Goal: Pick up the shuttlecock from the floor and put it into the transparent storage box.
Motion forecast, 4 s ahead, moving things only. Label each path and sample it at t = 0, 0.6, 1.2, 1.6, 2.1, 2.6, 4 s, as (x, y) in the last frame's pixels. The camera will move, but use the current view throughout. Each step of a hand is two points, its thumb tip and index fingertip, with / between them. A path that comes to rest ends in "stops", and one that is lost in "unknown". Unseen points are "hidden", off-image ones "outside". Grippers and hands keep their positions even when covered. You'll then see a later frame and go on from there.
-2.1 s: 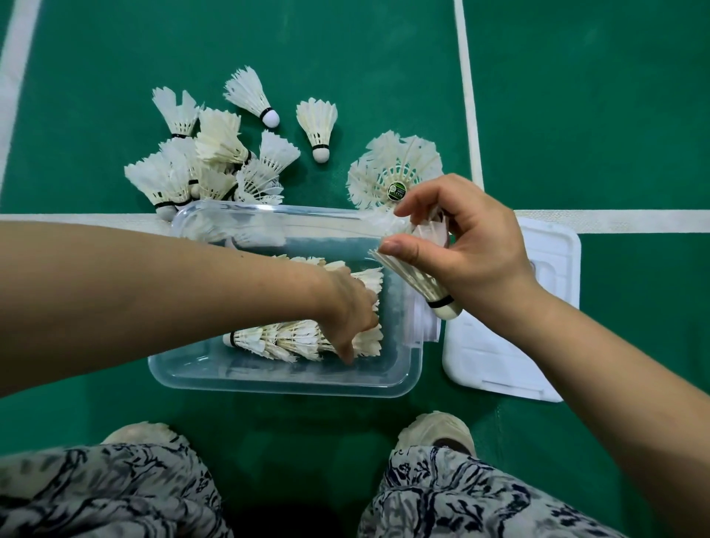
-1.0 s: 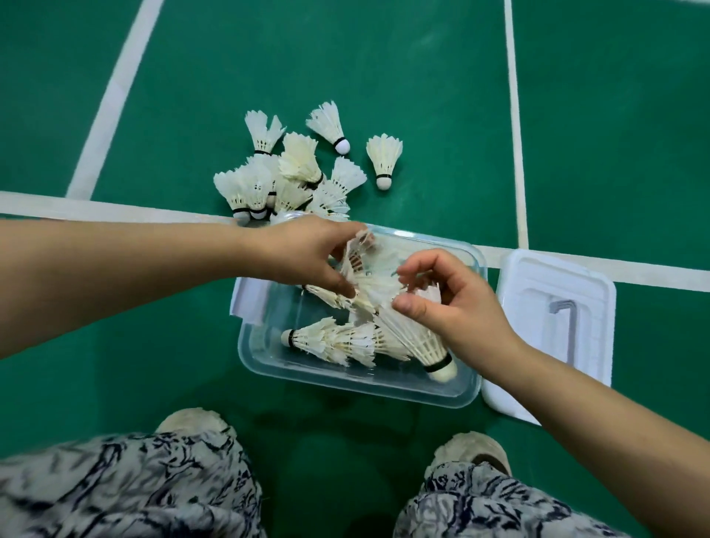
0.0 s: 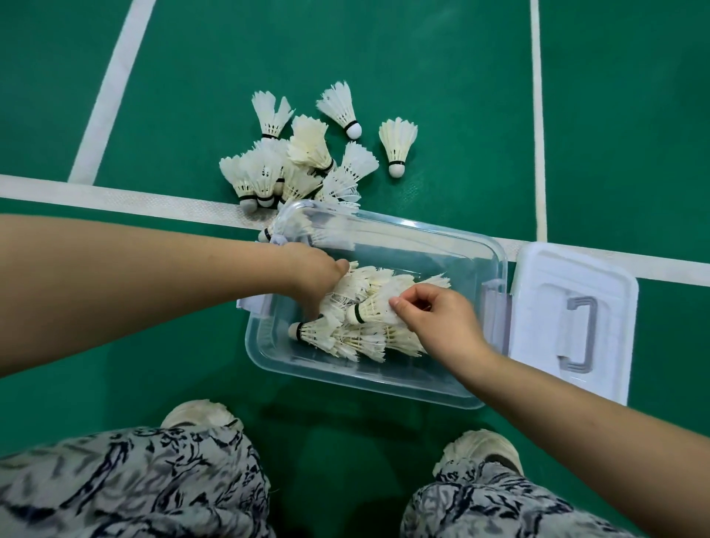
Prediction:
white feather shuttlecock: (379, 305) (353, 299) (348, 305) (348, 295) (341, 298) stops
wide white feather shuttlecock: (344, 288) (335, 292) (334, 298) (334, 290) (321, 295) stops
white feather shuttlecock: (356, 163) (356, 163) (356, 163) (356, 163) (356, 163) (356, 163) (384, 158)
white feather shuttlecock: (337, 191) (337, 191) (337, 191) (337, 191) (337, 191) (337, 191) (355, 168)
left hand: (315, 313)/(340, 262) (315, 313)/(350, 257) (330, 320)/(362, 269) (337, 313)/(367, 264) (351, 216)/(357, 204) (323, 187)/(327, 172) (333, 196)/(347, 163)
right hand: (389, 295)/(395, 312) (358, 317)/(366, 321) (345, 332)/(351, 325) (354, 295)/(364, 289) (354, 177)/(360, 157) (340, 184)/(351, 126) (378, 152)/(387, 161)

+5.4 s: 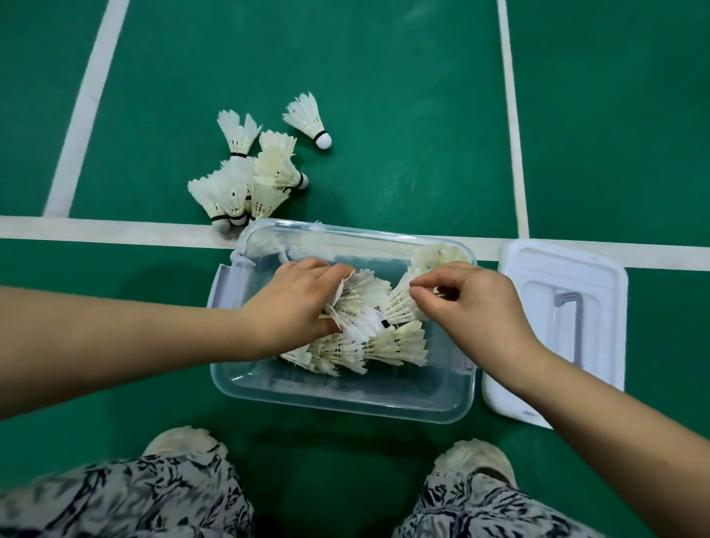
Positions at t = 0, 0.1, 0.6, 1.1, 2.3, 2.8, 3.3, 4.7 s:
cream feather shuttlecock: (437, 262) (435, 262) (434, 258) (399, 297) (399, 301) (375, 316) (378, 313) (345, 319)
white feather shuttlecock: (399, 305) (397, 310) (397, 317) (362, 315) hidden hidden hidden hidden
white feather shuttlecock: (355, 300) (353, 301) (345, 315) (340, 317) hidden (348, 314) (351, 314) (307, 304)
left hand: (341, 323)/(355, 266) (335, 322)/(355, 258) (344, 342)/(366, 271) (353, 344)/(368, 269) (381, 336)/(374, 269) (363, 350)/(367, 256) (354, 338)/(354, 289) (282, 212)/(273, 171)
right hand: (412, 287)/(406, 285) (412, 289)/(403, 291) (411, 288)/(402, 300) (363, 329)/(364, 287) (413, 320)/(424, 299) (385, 327)/(380, 317) (385, 328)/(378, 311) (263, 172)/(273, 123)

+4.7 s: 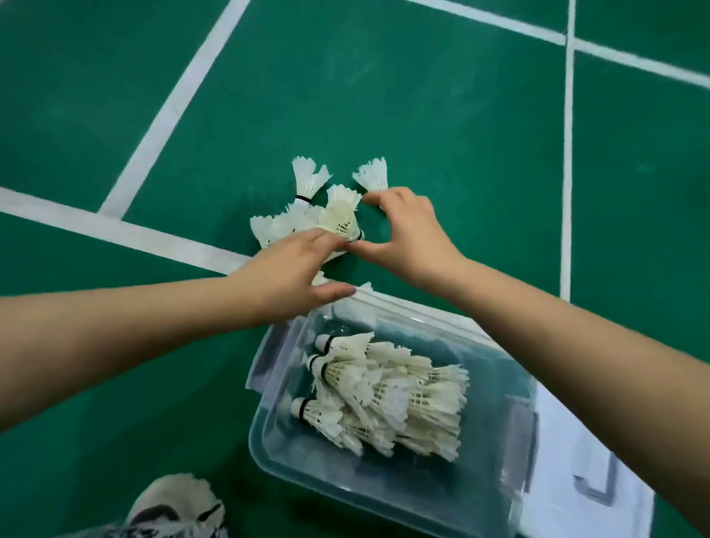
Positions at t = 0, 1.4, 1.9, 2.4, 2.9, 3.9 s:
cream feather shuttlecock: (342, 213) (377, 207) (452, 257) (435, 390) (444, 400) (431, 383)
white feather shuttlecock: (297, 224) (350, 216) (409, 260) (396, 326) (366, 333) (368, 337)
cream feather shuttlecock: hidden hidden hidden (434, 421) (441, 379) (424, 412)
left hand: (358, 286)/(354, 240) (341, 262)/(337, 229) (411, 305)/(384, 250) (419, 377)/(415, 316) (360, 353)/(380, 302) (356, 349)/(351, 322)
right hand: (345, 240)/(362, 193) (371, 231)/(360, 199) (424, 313)/(427, 254) (405, 423)/(413, 371) (458, 383)/(456, 364) (447, 370)/(437, 351)

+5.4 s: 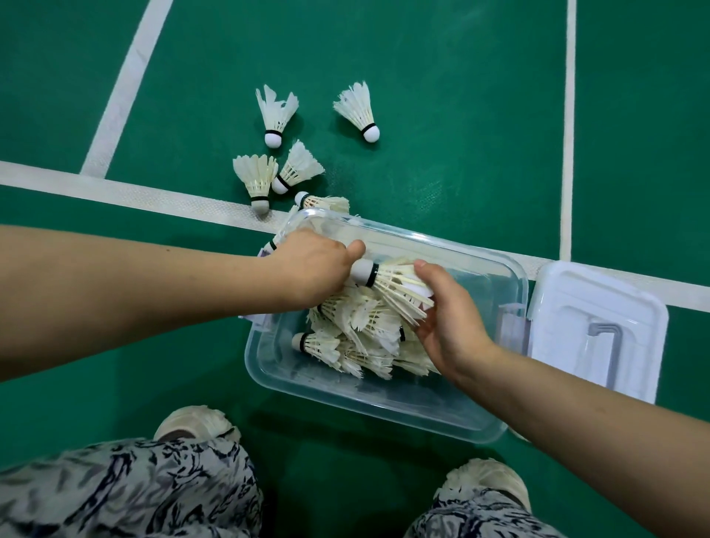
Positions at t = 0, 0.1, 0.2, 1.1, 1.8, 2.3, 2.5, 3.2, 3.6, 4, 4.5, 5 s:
cream feather shuttlecock: (394, 284) (389, 287) (388, 286) (452, 300) (401, 287) (402, 289) (383, 284) stops
white feather shuttlecock: (323, 204) (323, 204) (323, 204) (323, 204) (323, 204) (323, 204) (323, 204) (323, 204) (323, 204) (311, 212) (317, 159) (347, 99)
off-white feather shuttlecock: hidden hidden hidden hidden hidden hidden hidden (294, 237) (294, 237) (300, 228) (302, 180) (318, 141)
white feather shuttlecock: hidden hidden hidden hidden hidden hidden hidden hidden hidden hidden (347, 198) (383, 175)
left hand: (336, 262)/(348, 251) (338, 261)/(348, 249) (334, 262)/(348, 247) (374, 293)/(385, 252) (383, 284)/(390, 249) (379, 294)/(388, 261) (375, 295)/(385, 260) (280, 168)/(279, 158) (292, 245)/(282, 213) (311, 237)/(294, 212) (309, 194)/(301, 143) (328, 170)/(313, 35)
right hand: (408, 262)/(399, 269) (402, 261)/(392, 269) (402, 258)/(392, 268) (468, 271)/(473, 285) (421, 252)/(424, 275) (421, 254)/(435, 268) (425, 258)/(430, 258) (344, 207)/(307, 156) (324, 224)/(288, 200) (310, 233)/(295, 206) (328, 177)/(298, 146) (359, 138)/(308, 77)

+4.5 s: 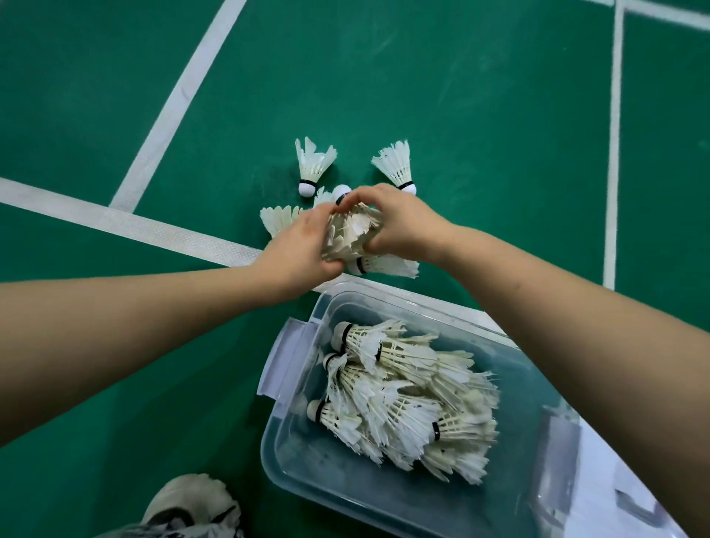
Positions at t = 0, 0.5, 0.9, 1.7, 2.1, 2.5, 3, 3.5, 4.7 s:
white feather shuttlecock: (355, 220) (407, 187) (450, 330) (413, 318) (401, 328) (406, 338) (485, 352) (555, 391) hidden
off-white feather shuttlecock: (337, 240) (371, 225) (401, 346) (371, 352) (360, 360) (365, 369) (439, 379) (427, 374) (375, 409)
white feather shuttlecock: (384, 265) (442, 275) (488, 448) (427, 375) (428, 377) (451, 385) hidden hidden hidden
left hand: (344, 258)/(340, 204) (379, 259)/(384, 128) (398, 401)/(459, 278) (377, 394)/(422, 278) (364, 401)/(414, 289) (368, 413)/(420, 299) (436, 417)/(499, 299) (419, 398)/(500, 298) (365, 451)/(426, 375)
right hand: (366, 243)/(338, 208) (421, 236)/(373, 169) (465, 403)/(418, 320) (486, 376)/(453, 344) (455, 357)/(442, 353) (468, 373)/(473, 342) (543, 378)/(553, 403) (563, 398)/(565, 399) (508, 370)/(523, 336)

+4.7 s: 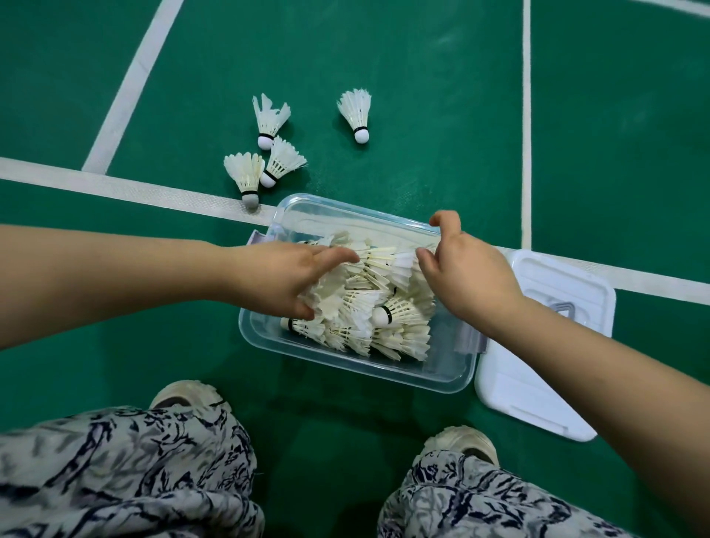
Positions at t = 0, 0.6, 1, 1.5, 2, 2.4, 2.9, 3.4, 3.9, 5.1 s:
white feather shuttlecock: (356, 114) (356, 114) (356, 114) (356, 114) (356, 114) (356, 114) (337, 119) (316, 125) (294, 130) (384, 211)
ragged white shuttlecock: (268, 121) (268, 121) (268, 121) (268, 121) (268, 121) (268, 121) (268, 121) (268, 121) (264, 120) (336, 177)
off-white feather shuttlecock: (245, 177) (245, 177) (245, 177) (245, 177) (245, 177) hidden hidden hidden hidden (189, 187)
white feather shuttlecock: (282, 161) (282, 161) (282, 161) (282, 161) (282, 161) (282, 161) (282, 161) (277, 153) (262, 151) (246, 118)
off-white feather shuttlecock: (326, 291) (322, 322) (325, 322) (311, 327) (309, 320) stops
left hand: (318, 313)/(361, 253) (287, 305)/(303, 297) (291, 299)/(312, 292) (294, 310)/(297, 315) (293, 299)/(321, 291) (313, 153)/(319, 152) (295, 166)/(278, 133) (286, 166)/(269, 142) (270, 164)/(253, 136) (261, 132)/(224, 81)
right hand: (421, 241)/(433, 217) (393, 253)/(385, 230) (375, 278)/(362, 261) (345, 343)/(314, 346) (339, 292)/(314, 302) (341, 154)/(322, 160) (322, 138)/(327, 88) (349, 122)/(342, 119) (241, 104)/(252, 75) (336, 145)/(350, 179)

